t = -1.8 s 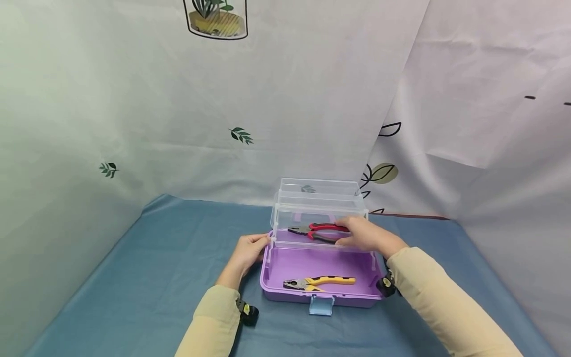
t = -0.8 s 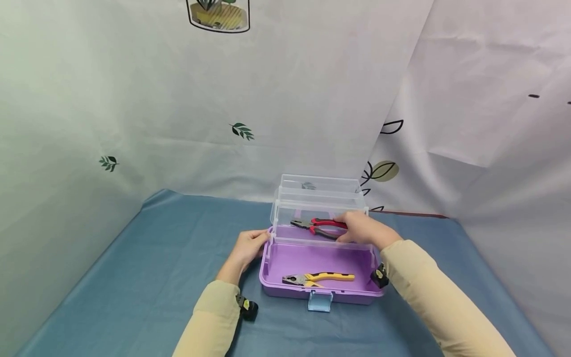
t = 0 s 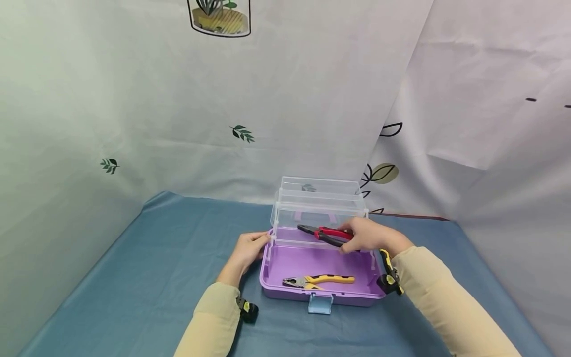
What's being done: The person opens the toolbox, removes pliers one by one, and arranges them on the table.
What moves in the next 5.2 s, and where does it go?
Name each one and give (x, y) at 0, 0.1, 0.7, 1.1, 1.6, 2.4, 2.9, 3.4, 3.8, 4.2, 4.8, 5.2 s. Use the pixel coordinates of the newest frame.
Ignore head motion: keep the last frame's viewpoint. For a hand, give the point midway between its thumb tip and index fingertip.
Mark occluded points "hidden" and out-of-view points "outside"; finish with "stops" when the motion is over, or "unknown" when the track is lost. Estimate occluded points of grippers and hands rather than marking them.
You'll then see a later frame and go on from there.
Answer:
red and black pliers: (327, 235) (327, 235) (326, 233) (328, 234) (338, 230) (352, 232) (360, 234) (366, 238) (369, 239) (371, 244) (374, 245) (376, 244)
right hand: (336, 243) (335, 244) (335, 240) (338, 240) (347, 239) (361, 241) (369, 244) (374, 247) (376, 250) (379, 254) stops

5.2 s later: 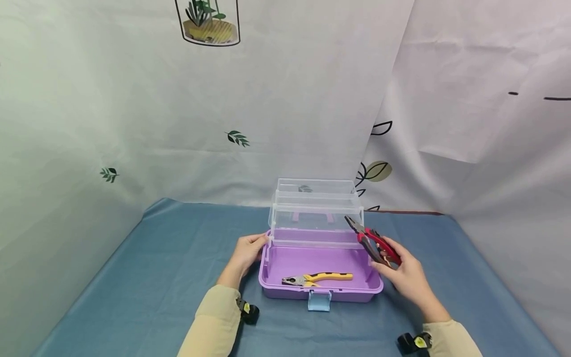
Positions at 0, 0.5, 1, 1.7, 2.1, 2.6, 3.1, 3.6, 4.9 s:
red and black pliers: (371, 240) (382, 237) (392, 235) (399, 236) (402, 238) (405, 238) (408, 240) (411, 244) (411, 253)
right hand: (376, 251) (387, 249) (398, 248) (405, 249) (409, 251) (411, 252) (413, 253) (417, 258) (420, 264)

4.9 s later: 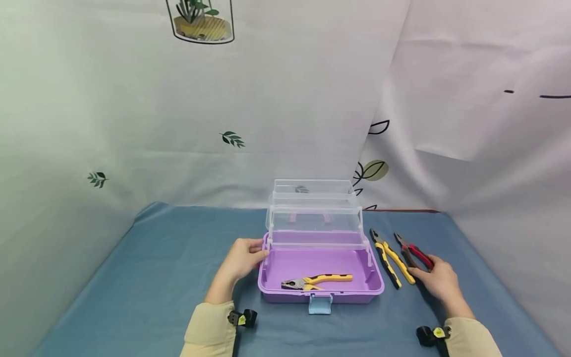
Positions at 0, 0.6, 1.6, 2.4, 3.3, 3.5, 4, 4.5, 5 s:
right hand: (419, 264) (416, 262) (412, 262) (397, 255) (381, 255) (377, 256) (371, 257) (363, 258) (355, 261)

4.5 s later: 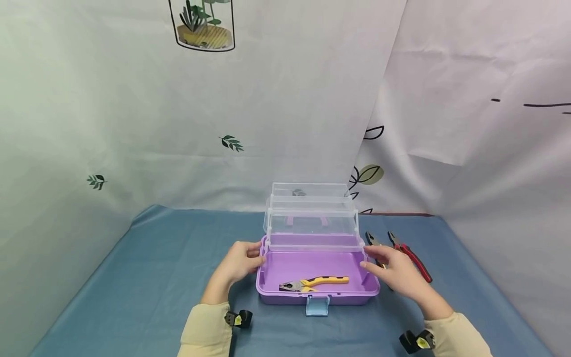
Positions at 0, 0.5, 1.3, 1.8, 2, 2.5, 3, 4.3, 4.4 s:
right hand: (360, 259) (351, 262) (334, 270) (327, 273) (326, 276) (321, 283) stops

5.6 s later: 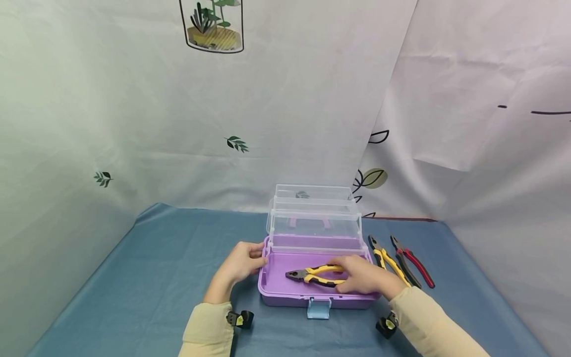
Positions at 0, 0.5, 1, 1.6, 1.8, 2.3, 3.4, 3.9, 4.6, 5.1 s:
yellow and black pliers: (317, 276) (320, 271) (323, 267) (325, 263) (325, 262) (331, 253) (353, 240) (364, 235) (377, 231) (386, 229)
right hand: (327, 280) (331, 278) (335, 276) (336, 274) (337, 273) (342, 266) (363, 254) (374, 249) (386, 246) (395, 243)

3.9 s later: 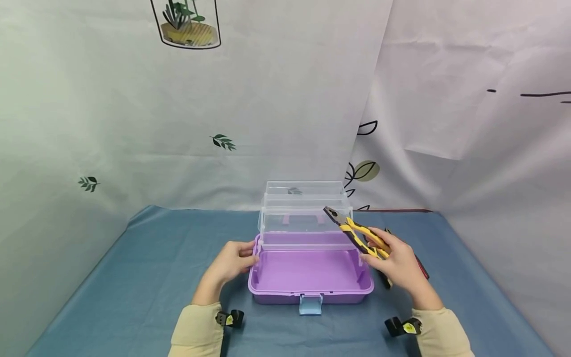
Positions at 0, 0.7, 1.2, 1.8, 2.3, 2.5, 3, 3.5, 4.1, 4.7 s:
yellow and black pliers: (353, 230) (367, 226) (376, 224) (389, 222) (399, 223) (405, 225) (414, 231) (421, 239) (424, 246) (425, 248)
right hand: (363, 245) (376, 240) (385, 237) (398, 236) (408, 237) (414, 239) (423, 245) (430, 253) (435, 259) (438, 262)

